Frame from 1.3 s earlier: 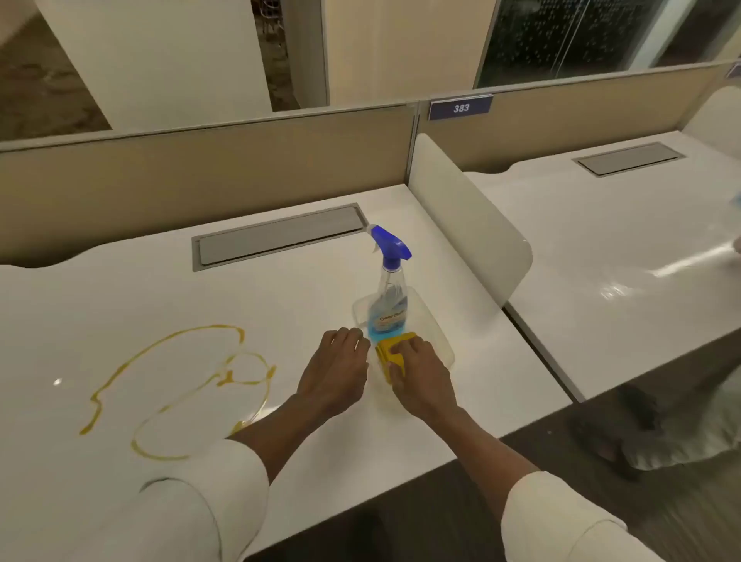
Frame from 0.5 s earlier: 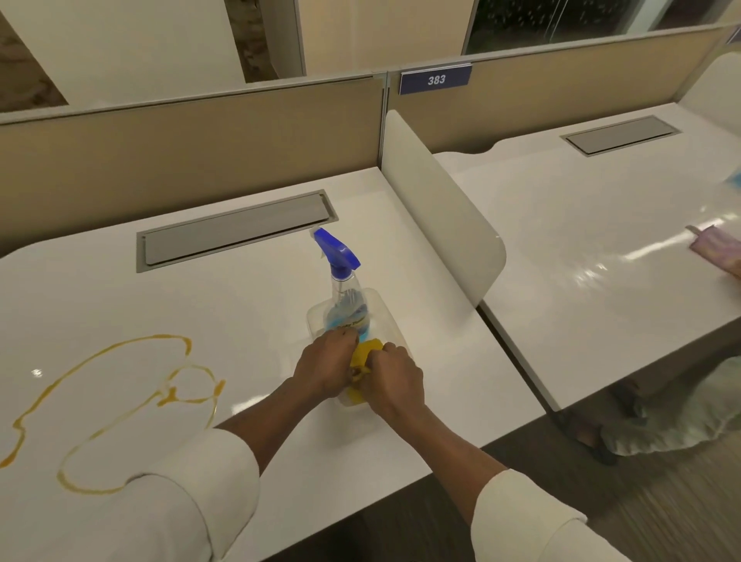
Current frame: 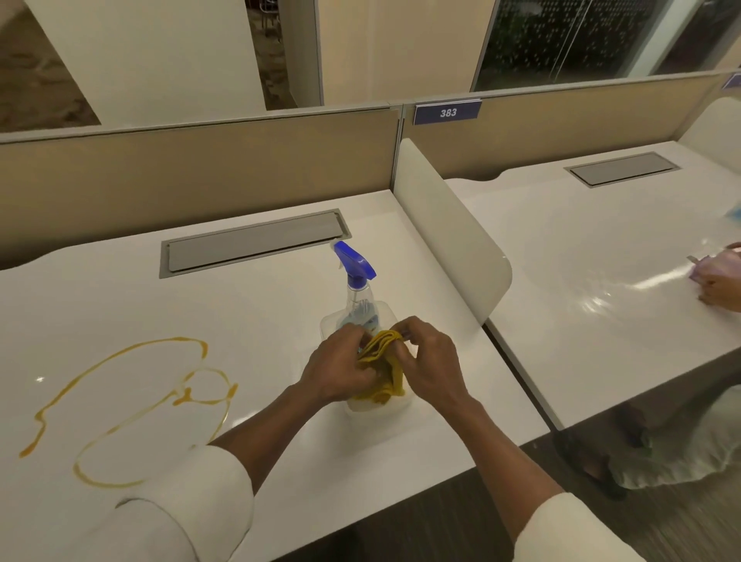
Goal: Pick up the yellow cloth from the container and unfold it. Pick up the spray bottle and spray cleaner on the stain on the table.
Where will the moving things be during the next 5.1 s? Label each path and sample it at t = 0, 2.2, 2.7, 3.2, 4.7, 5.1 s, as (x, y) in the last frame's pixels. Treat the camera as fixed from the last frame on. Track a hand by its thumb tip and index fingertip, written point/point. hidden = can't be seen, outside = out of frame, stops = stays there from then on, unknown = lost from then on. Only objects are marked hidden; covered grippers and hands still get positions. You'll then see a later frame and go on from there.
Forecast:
yellow cloth: (381, 366) (122, 462) (50, 490) (88, 486) outside outside
spray bottle with blue trigger: (360, 301) (360, 301) (360, 301) (360, 301) (189, 482) (192, 471)
left hand: (384, 368)/(371, 347) (37, 362)/(99, 391) unknown
right hand: (393, 337)/(393, 334) (140, 456)/(142, 420) (41, 553)/(54, 486) (348, 311)/(379, 293) (31, 544)/(86, 484) (54, 510)/(102, 454)

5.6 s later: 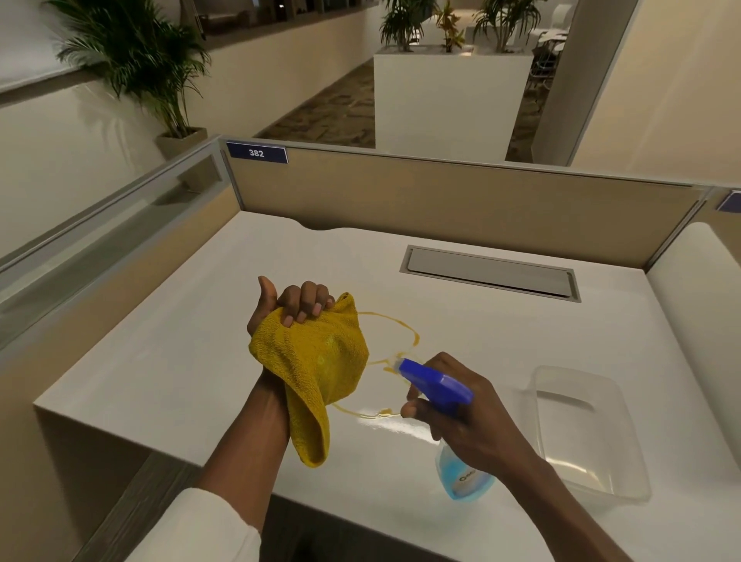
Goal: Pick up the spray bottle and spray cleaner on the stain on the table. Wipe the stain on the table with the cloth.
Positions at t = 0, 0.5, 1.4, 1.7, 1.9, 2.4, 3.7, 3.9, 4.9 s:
yellow cloth: (310, 359) (326, 371) (332, 408) (333, 408) (335, 407) (342, 409) (396, 429) (436, 404) (384, 421)
spray bottle with blue trigger: (455, 433) (453, 417) (517, 319) (516, 324) stops
left hand: (276, 274)/(300, 316) (298, 286)/(317, 328) (312, 319)/(324, 366) (311, 320)/(326, 366) (316, 319)/(329, 365) (328, 320)/(338, 367) (314, 381)/(324, 385) (298, 436)/(308, 394) (285, 457)/(283, 399)
right hand: (410, 402)/(414, 387) (437, 386)/(432, 368) (509, 279)/(512, 276) (509, 287)/(515, 284) (511, 286)/(519, 290) (522, 349)/(547, 341) (418, 424)/(411, 411) (439, 414)/(441, 399) (355, 452)/(359, 421)

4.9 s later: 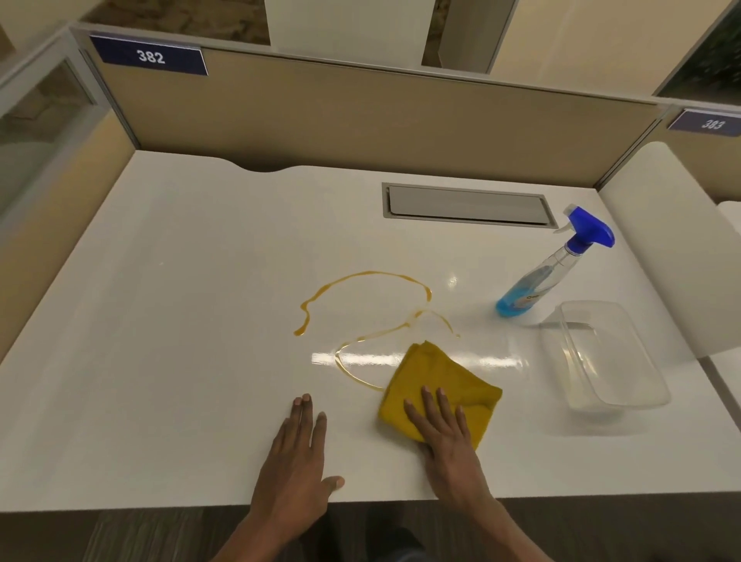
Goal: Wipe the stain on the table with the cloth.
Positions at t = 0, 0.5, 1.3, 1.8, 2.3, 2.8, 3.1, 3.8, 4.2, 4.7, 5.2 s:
yellow cloth: (440, 394) (438, 346) (432, 346) (432, 288) (437, 291) (413, 329) (409, 372) (362, 303) (385, 368) (348, 288) (337, 315)
right hand: (420, 434)/(410, 400) (415, 376)/(409, 348) (417, 384)/(404, 357) (407, 316)/(403, 295) (420, 319)/(407, 301) (410, 370)/(386, 349) (403, 419)/(382, 389) (353, 339)/(338, 321) (376, 414)/(358, 386) (326, 319)/(320, 303) (335, 352)/(314, 333)

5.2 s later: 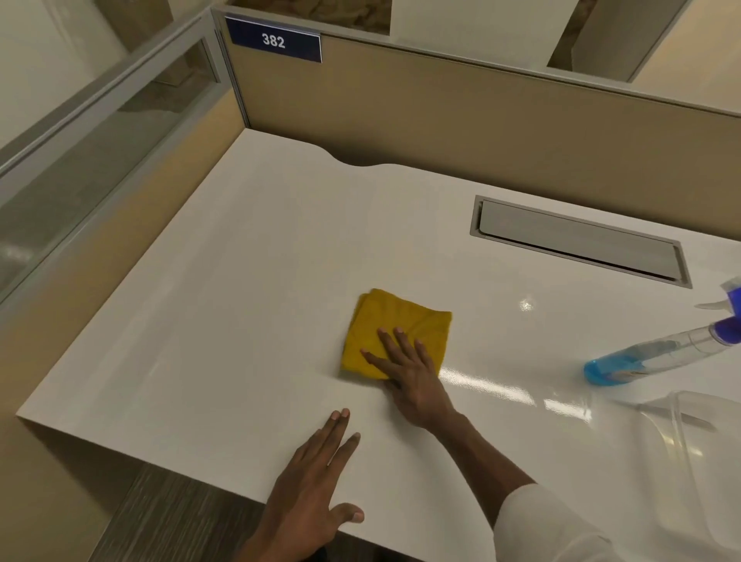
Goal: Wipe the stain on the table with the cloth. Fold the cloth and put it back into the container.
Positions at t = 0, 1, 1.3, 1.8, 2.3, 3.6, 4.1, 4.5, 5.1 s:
yellow cloth: (396, 335) (395, 346) (392, 360) (512, 330) (366, 335) (446, 375) (482, 436) (445, 442) (441, 445)
left hand: (369, 513)/(361, 426) (370, 513)/(361, 426) (371, 506)/(358, 423) (369, 508)/(359, 425) (368, 505)/(359, 423) (367, 508)/(358, 425) (366, 503)/(357, 424) (376, 414)/(383, 419) (383, 424)/(381, 368)
right hand: (385, 374)/(368, 348) (365, 383)/(362, 352) (379, 402)/(362, 375) (472, 342)/(477, 320) (353, 377)/(336, 353) (426, 414)/(414, 380) (445, 458)/(444, 421) (518, 428)/(490, 409) (496, 451)/(510, 431)

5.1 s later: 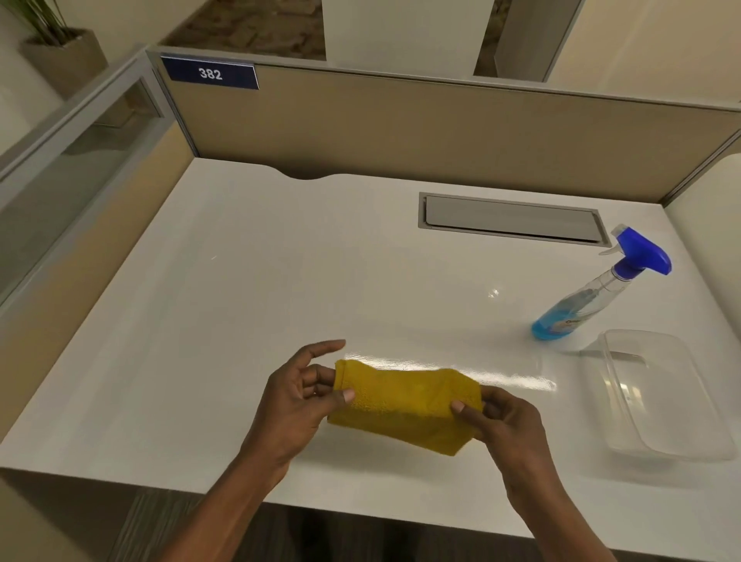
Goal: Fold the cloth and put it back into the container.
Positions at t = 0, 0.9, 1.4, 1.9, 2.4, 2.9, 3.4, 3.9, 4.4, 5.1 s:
yellow cloth: (405, 403) (412, 406) (436, 384) (466, 386) (485, 402) (518, 445) (626, 437) (681, 407) (645, 425) (648, 419)
left hand: (352, 394)/(343, 345) (361, 416)/(361, 383) (391, 375)/(382, 382) (459, 376)/(463, 390) (457, 385)/(464, 380) (520, 446)/(492, 402) (624, 425)/(590, 390) (678, 397)/(655, 367) (643, 406)/(625, 393) (643, 515)/(638, 465)
right hand: (453, 399)/(465, 383) (470, 406)/(475, 392) (481, 358)/(493, 355) (468, 413)/(471, 383) (536, 408)/(547, 388) (556, 447)/(555, 414) (668, 433)/(664, 414) (704, 400)/(705, 370) (668, 418)/(661, 393) (642, 313)/(648, 291)

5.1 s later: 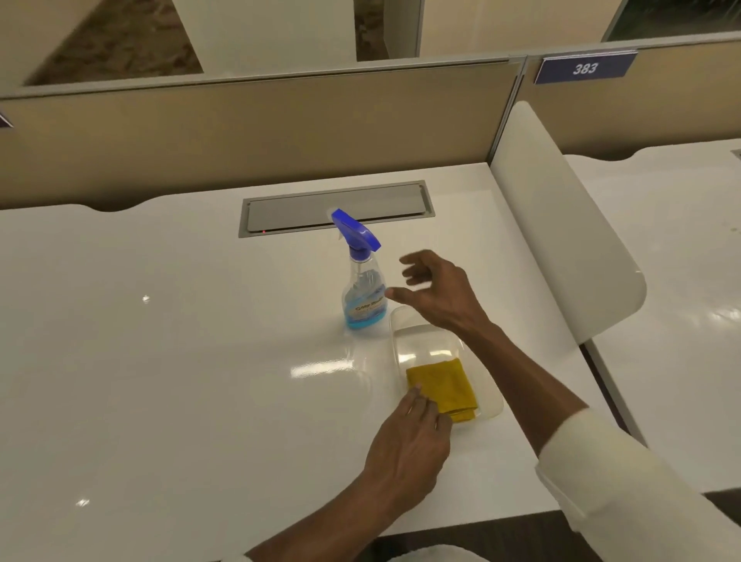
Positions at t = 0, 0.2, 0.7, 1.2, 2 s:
spray bottle with blue trigger: (364, 278) (362, 278) (380, 243) (438, 280) (440, 308)
right hand: (384, 291)/(403, 265) (349, 284)/(368, 244) (365, 243)/(388, 225) (424, 278)/(448, 261) (430, 299)/(452, 288)

